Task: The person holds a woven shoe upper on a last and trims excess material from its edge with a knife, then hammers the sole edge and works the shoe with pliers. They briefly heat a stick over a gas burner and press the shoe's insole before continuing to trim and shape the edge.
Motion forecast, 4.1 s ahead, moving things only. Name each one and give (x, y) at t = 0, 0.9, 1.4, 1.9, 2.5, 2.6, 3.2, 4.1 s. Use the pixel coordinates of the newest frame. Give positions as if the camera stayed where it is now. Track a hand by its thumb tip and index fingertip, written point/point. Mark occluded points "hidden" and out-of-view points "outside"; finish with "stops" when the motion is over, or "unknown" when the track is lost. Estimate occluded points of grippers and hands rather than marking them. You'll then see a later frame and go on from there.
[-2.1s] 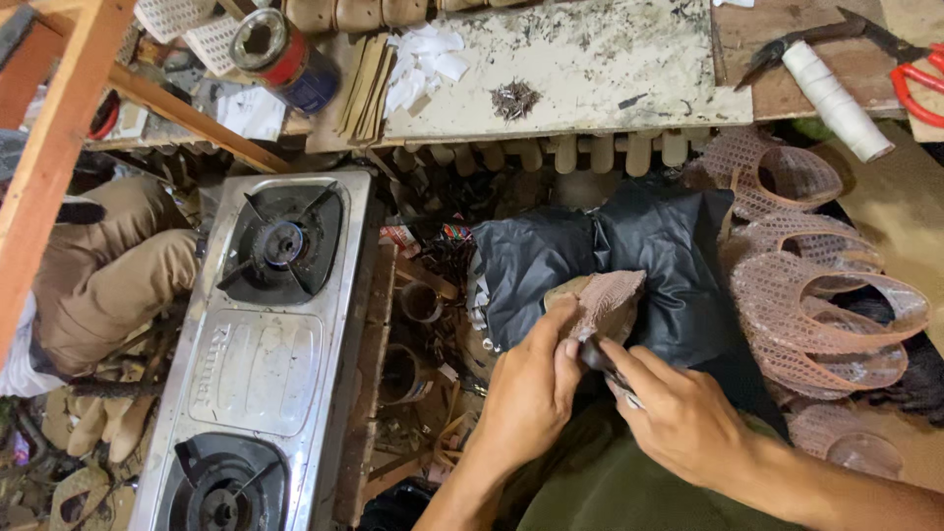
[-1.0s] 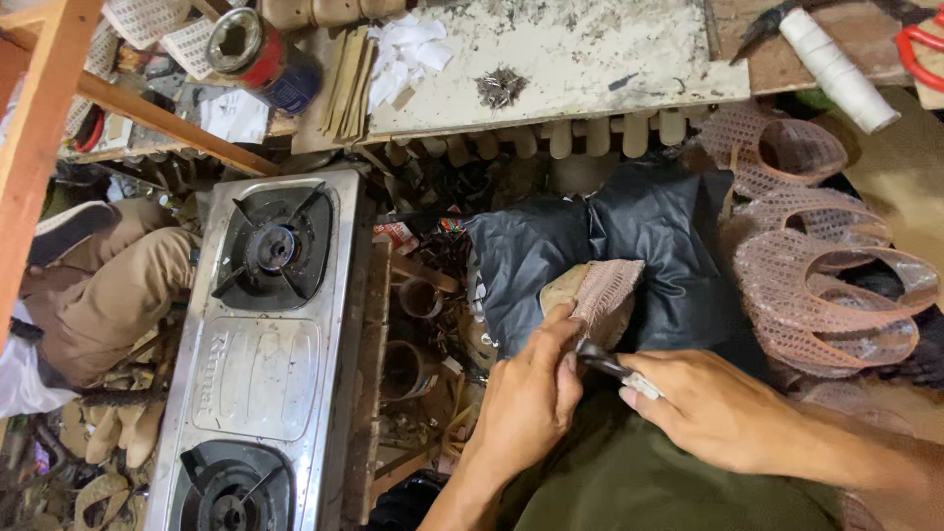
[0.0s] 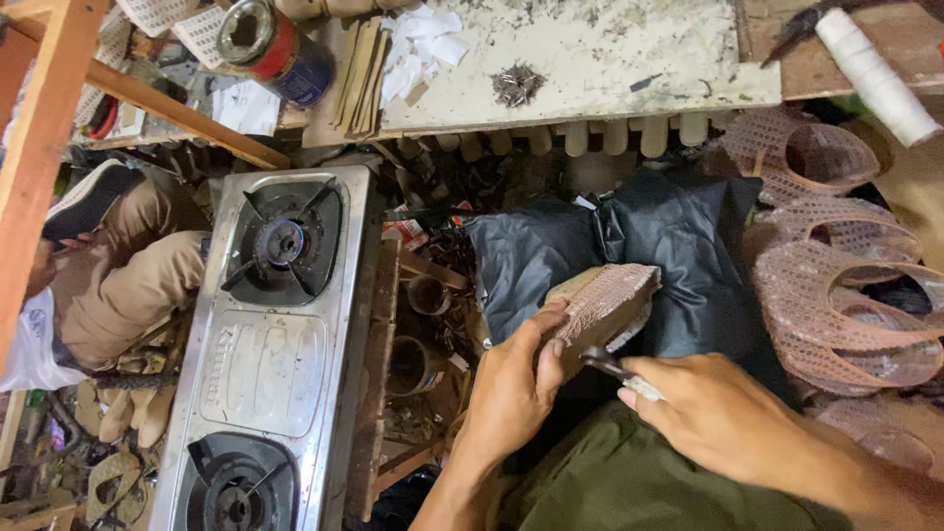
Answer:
pink woven shoe on a last: (605, 307) (606, 298) (569, 301) (576, 298) (533, 364) (551, 365) (533, 306) (618, 290)
white-handled pliers: (622, 375) (628, 386) (624, 380) (639, 389) (628, 168) (574, 96) (615, 44) (626, 46)
hammer with white wrapped handle: (864, 65) (864, 65) (864, 65) (864, 65) (864, 65) (864, 65) (864, 65) (696, 293)
left hand: (556, 345)/(557, 315) (562, 353)/(559, 313) (527, 331)/(530, 303) (551, 355)/(550, 320) (498, 352)/(521, 338) (519, 350)/(536, 338) (497, 276)/(523, 276) (593, 168)/(631, 192)
right hand: (629, 406)/(624, 381) (639, 412)/(630, 400) (626, 399)/(589, 351) (643, 411)/(617, 371) (601, 188)/(595, 163) (568, 113)/(553, 88) (585, 34)/outside (681, 303)/(684, 281)

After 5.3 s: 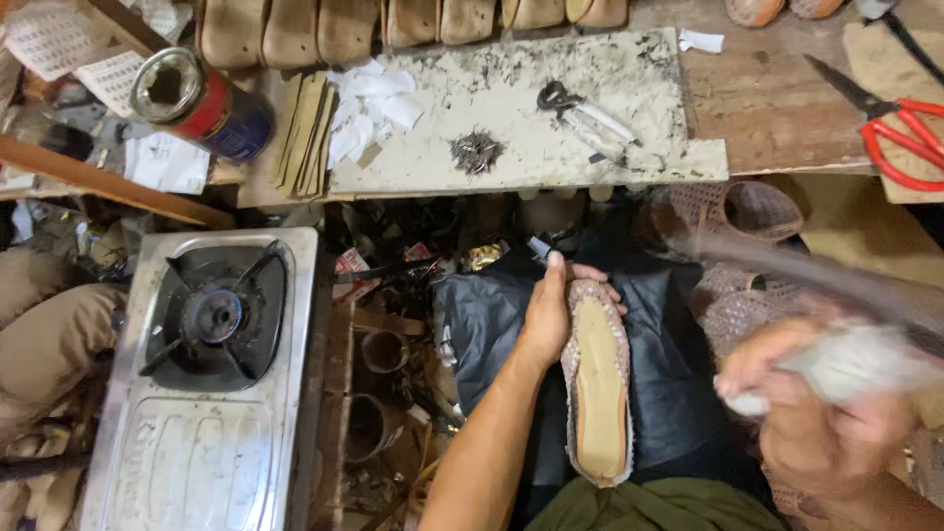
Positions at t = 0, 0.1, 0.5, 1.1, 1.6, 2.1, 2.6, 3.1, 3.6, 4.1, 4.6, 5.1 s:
pink woven shoe on a last: (597, 383) (595, 385) (594, 387) (598, 385) (603, 405) (608, 447) (629, 430) (687, 495) (661, 435) (609, 390) (600, 436) (79, 295)
hammer with white wrapped handle: (841, 332) (759, 339) (721, 367) (675, 304) (769, 167) stops
left hand: (549, 258)/(598, 282) (547, 257)/(600, 281) (523, 257)/(590, 252) (532, 256)/(592, 250) (573, 290)/(604, 287) (540, 346)/(600, 325) (552, 322)/(635, 318) (596, 376)/(595, 336) (653, 484)/(630, 389) (563, 456)/(566, 395) (575, 519)/(537, 411) (178, 334)/(12, 332)
right hand: (679, 377)/(691, 343) (655, 370)/(663, 342) (635, 359)/(639, 322) (663, 345)/(679, 304) (719, 224)/(746, 183) (654, 459)/(649, 407) (685, 504)/(677, 439) (777, 493)/(725, 428) (673, 414)/(683, 338) (682, 415)/(712, 348) (679, 407)/(698, 352) (622, 355)/(629, 330)

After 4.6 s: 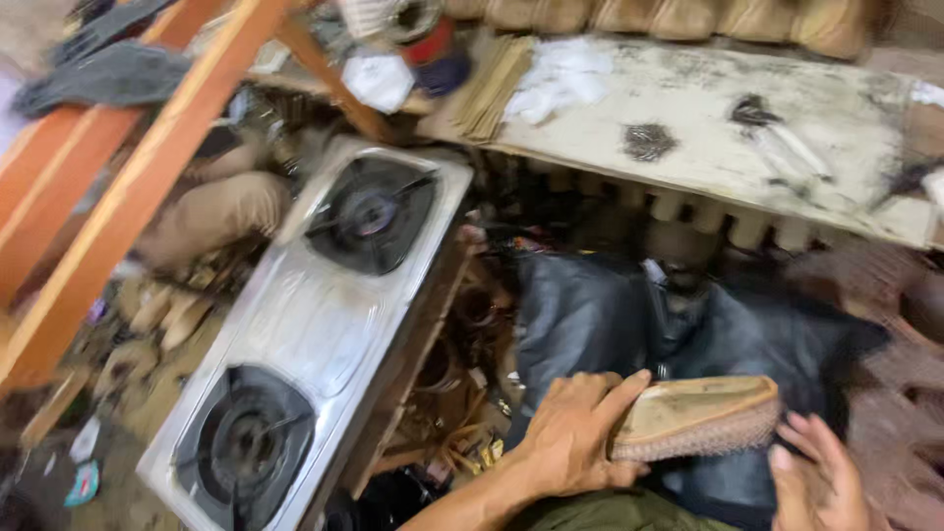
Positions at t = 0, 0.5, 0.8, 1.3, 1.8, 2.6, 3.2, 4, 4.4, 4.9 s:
pink woven shoe on a last: (690, 419) (331, 135) (306, 176) (570, 316) (691, 340) (724, 354) (742, 346) (748, 341) (743, 346) (740, 342)
white-handled pliers: (776, 139) (776, 139) (776, 139) (776, 139) (786, 113) (671, 427) (674, 407) (744, 407) (758, 409) (780, 419)
left hand: (635, 482)/(634, 374) (373, 193)/(286, 144) (331, 231)/(263, 180) (527, 384)/(513, 299) (624, 333)/(629, 306) (650, 387)/(659, 353) (671, 360)/(687, 331) (717, 358)/(751, 319) (725, 352)/(743, 316) (710, 337)/(733, 302)
right hand: (777, 443)/(820, 401) (727, 377)/(742, 360) (722, 357)/(727, 346) (853, 286)/(862, 259) (786, 113)/(802, 88) (685, 464)/(669, 421) (715, 445)/(717, 390) (768, 429)/(772, 378) (788, 433)/(785, 398) (795, 403)/(805, 386)

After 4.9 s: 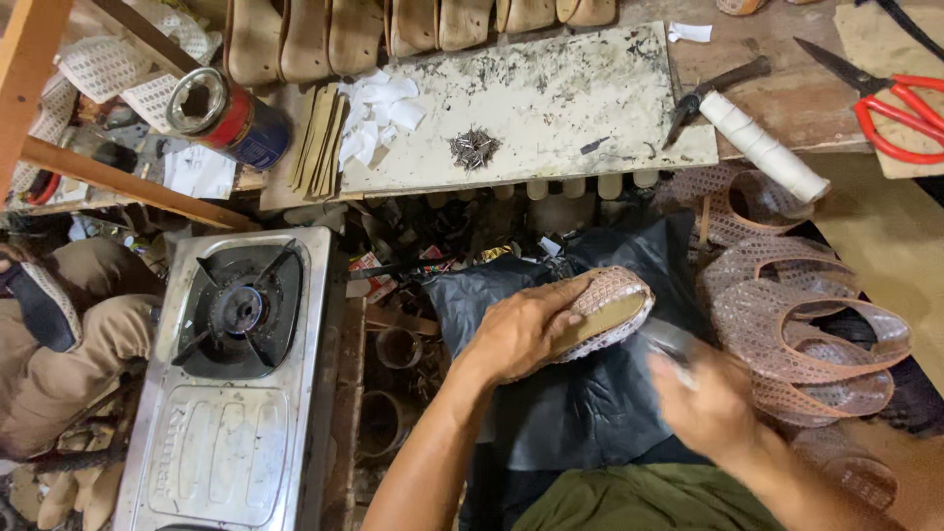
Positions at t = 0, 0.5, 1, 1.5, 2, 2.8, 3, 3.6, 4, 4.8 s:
pink woven shoe on a last: (597, 313) (574, 316) (568, 323) (571, 325) (578, 315) (576, 324) (575, 323) (586, 320) (585, 312) (583, 305)
white-handled pliers: (671, 354) (601, 345) (571, 360) (596, 403) (631, 405) (588, 386) (587, 382) (610, 378) (617, 356) (640, 329)
left hand: (572, 320)/(580, 278) (535, 369)/(530, 298) (529, 374)/(523, 305) (550, 355)/(547, 297) (538, 340)/(507, 291) (530, 386)/(534, 340) (531, 383)/(533, 329) (553, 361)/(562, 319) (546, 348)/(551, 301) (546, 331)/(550, 282)
right hand: (655, 351)/(658, 333) (605, 368)/(618, 362) (582, 386)/(592, 375) (587, 417)/(600, 414) (625, 428)/(631, 442) (596, 413)/(586, 367) (595, 403)/(592, 373) (612, 393)/(595, 377) (627, 378)/(610, 330) (623, 342)/(631, 342)

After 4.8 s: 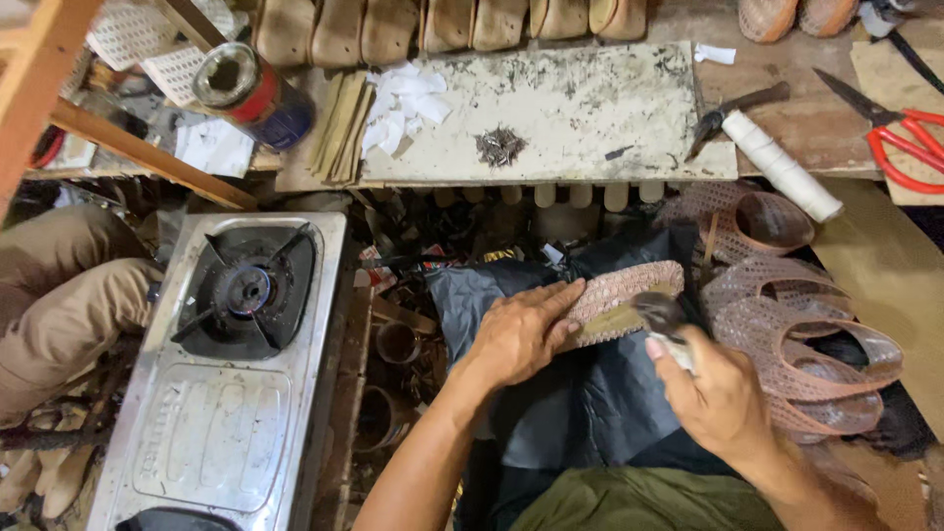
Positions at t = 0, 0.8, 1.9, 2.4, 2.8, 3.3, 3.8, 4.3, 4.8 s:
pink woven shoe on a last: (612, 304) (575, 307) (621, 429) (666, 445) (649, 442) (621, 412) (638, 421) (667, 435) (645, 426)
white-handled pliers: (667, 330) (646, 347) (693, 425) (711, 414) (702, 427) (698, 429) (676, 378) (719, 373) (678, 371)
left hand: (573, 327)/(579, 279) (507, 346)/(509, 306) (573, 327)/(609, 325) (650, 344)/(670, 349) (623, 335)/(635, 346) (581, 303)/(595, 303) (599, 300)/(615, 302) (632, 310)/(646, 317) (609, 305)/(629, 308)
right hand: (652, 341)/(657, 342) (617, 356)/(623, 340) (686, 438)/(682, 442) (721, 443)/(705, 414) (706, 452)/(696, 420) (698, 443)/(683, 447) (739, 419)/(696, 358) (774, 405)/(748, 353) (737, 417)/(702, 351)

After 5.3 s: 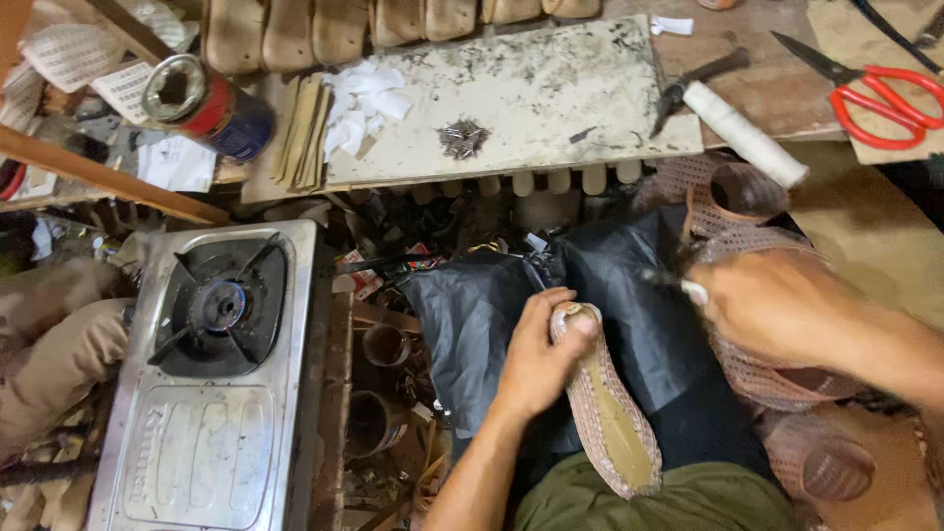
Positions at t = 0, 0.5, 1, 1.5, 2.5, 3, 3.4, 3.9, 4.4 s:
pink woven shoe on a last: (608, 401) (589, 382) (612, 393) (631, 428) (633, 416) (645, 422) (656, 423) stops
white-handled pliers: (681, 286) (508, 123) (667, 368) (681, 401) (670, 388) (669, 382) (694, 382) (677, 384) (677, 383)
left hand: (584, 329)/(569, 300) (559, 328)/(559, 287) (586, 300)/(611, 308) (618, 346)/(626, 343) (633, 386)/(619, 304) (643, 383)/(653, 313) (654, 368)/(654, 310) (640, 353)/(647, 310) (646, 352)/(658, 321)
right hand: (714, 301)/(715, 301) (522, 140)/(520, 131) (668, 382)/(674, 376) (687, 423)/(685, 398) (663, 407)/(667, 411) (695, 421)/(677, 349) (698, 413)/(680, 354) (684, 417)/(682, 342) (687, 419)/(685, 348)

